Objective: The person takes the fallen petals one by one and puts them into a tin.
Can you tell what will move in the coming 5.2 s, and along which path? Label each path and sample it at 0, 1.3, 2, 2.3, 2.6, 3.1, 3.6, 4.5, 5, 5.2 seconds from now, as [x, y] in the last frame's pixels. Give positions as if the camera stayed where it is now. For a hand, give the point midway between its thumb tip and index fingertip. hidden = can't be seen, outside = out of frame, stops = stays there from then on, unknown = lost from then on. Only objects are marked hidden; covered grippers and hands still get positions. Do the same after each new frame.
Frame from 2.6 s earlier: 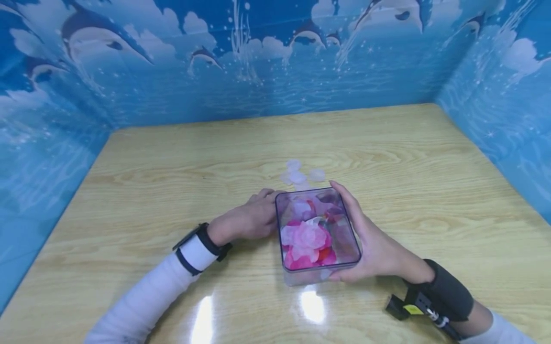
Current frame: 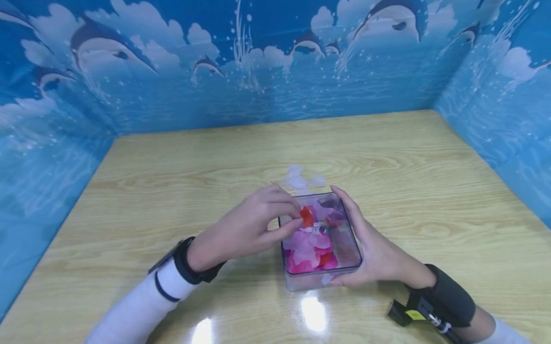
red petal: [307, 217] [295, 252] stops
white petal: [289, 182] [289, 182] [289, 182] [297, 180] [296, 178] [298, 169] [315, 198] [323, 227] stops
white petal: [294, 170] hidden hidden hidden hidden hidden hidden hidden [283, 168] [285, 168]
left hand: [299, 222] [291, 183] [302, 163] [299, 182] [294, 183] [305, 168] [323, 187] [287, 182] [282, 192] [281, 195]

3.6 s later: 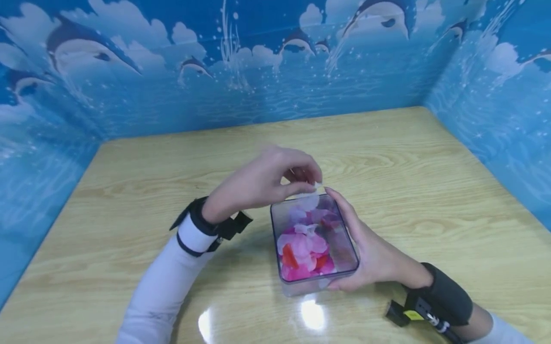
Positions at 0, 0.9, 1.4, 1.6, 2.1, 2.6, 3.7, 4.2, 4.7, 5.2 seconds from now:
white petal: [307, 201] [317, 230] [317, 230] [317, 230] [317, 230] [317, 230] hidden hidden hidden hidden
white petal: hidden hidden [275, 169] [277, 169] [285, 173] [302, 177] [312, 229] [317, 231] stops
left hand: [315, 189] [279, 184] [275, 193] [274, 197] [280, 187] [301, 177] [326, 215] [303, 182] [293, 192] [297, 192]

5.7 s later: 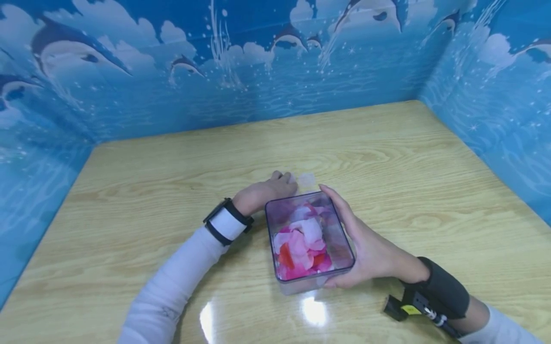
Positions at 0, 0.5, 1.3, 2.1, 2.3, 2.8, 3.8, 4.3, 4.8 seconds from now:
white petal: [293, 179] [292, 172] [311, 190] [316, 263] stops
left hand: [294, 193] [296, 172] [310, 186] [296, 199] [294, 210] [298, 208] [286, 213] [288, 212] [295, 189]

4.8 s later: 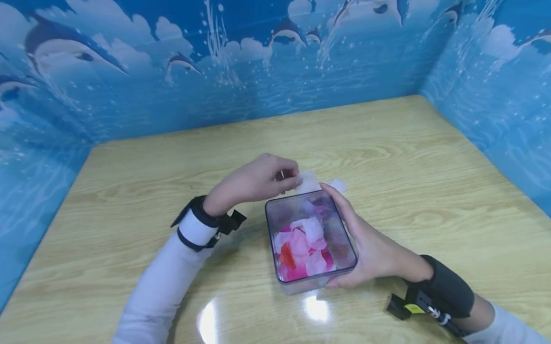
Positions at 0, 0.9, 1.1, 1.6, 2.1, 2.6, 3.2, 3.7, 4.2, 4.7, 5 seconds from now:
pale pink petal: [305, 184] [306, 243] [311, 245] stops
orange-red petal: hidden hidden hidden [348, 211] [348, 211] [348, 211] [345, 211] [367, 199] [365, 209] [355, 206] [334, 208]
left hand: [295, 187] [315, 224] [309, 211] [280, 244] [284, 247] stops
right hand: [326, 235] [325, 235] [326, 235] [326, 236] [338, 233] [342, 222] [343, 226] [354, 199] [357, 204] [341, 206] [318, 210]

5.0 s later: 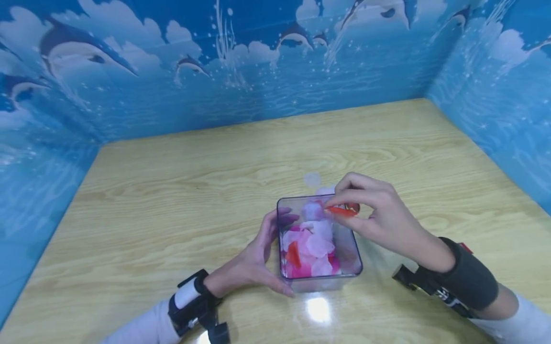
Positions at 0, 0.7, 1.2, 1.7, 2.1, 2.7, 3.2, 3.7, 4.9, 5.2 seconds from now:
orange-red petal: [342, 210] [302, 228] stops
white petal: [313, 179] [313, 179] [316, 175] [351, 186] [337, 203] hidden hidden hidden hidden hidden
light pink petal: hidden hidden hidden hidden hidden hidden hidden [351, 198] [337, 209] [327, 229]
right hand: [325, 212] [318, 185] [317, 193] [348, 193] [350, 231] [348, 211] [341, 226] [353, 209] [358, 221] [348, 204]

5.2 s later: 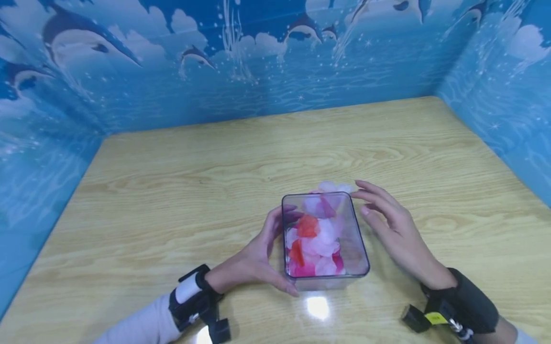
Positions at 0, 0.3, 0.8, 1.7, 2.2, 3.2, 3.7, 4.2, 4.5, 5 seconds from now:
light pink petal: hidden hidden hidden hidden hidden hidden hidden hidden [347, 217] [334, 263]
right hand: [356, 203] [345, 215] [342, 220] [331, 228] [331, 226] [341, 229] [344, 219] unknown

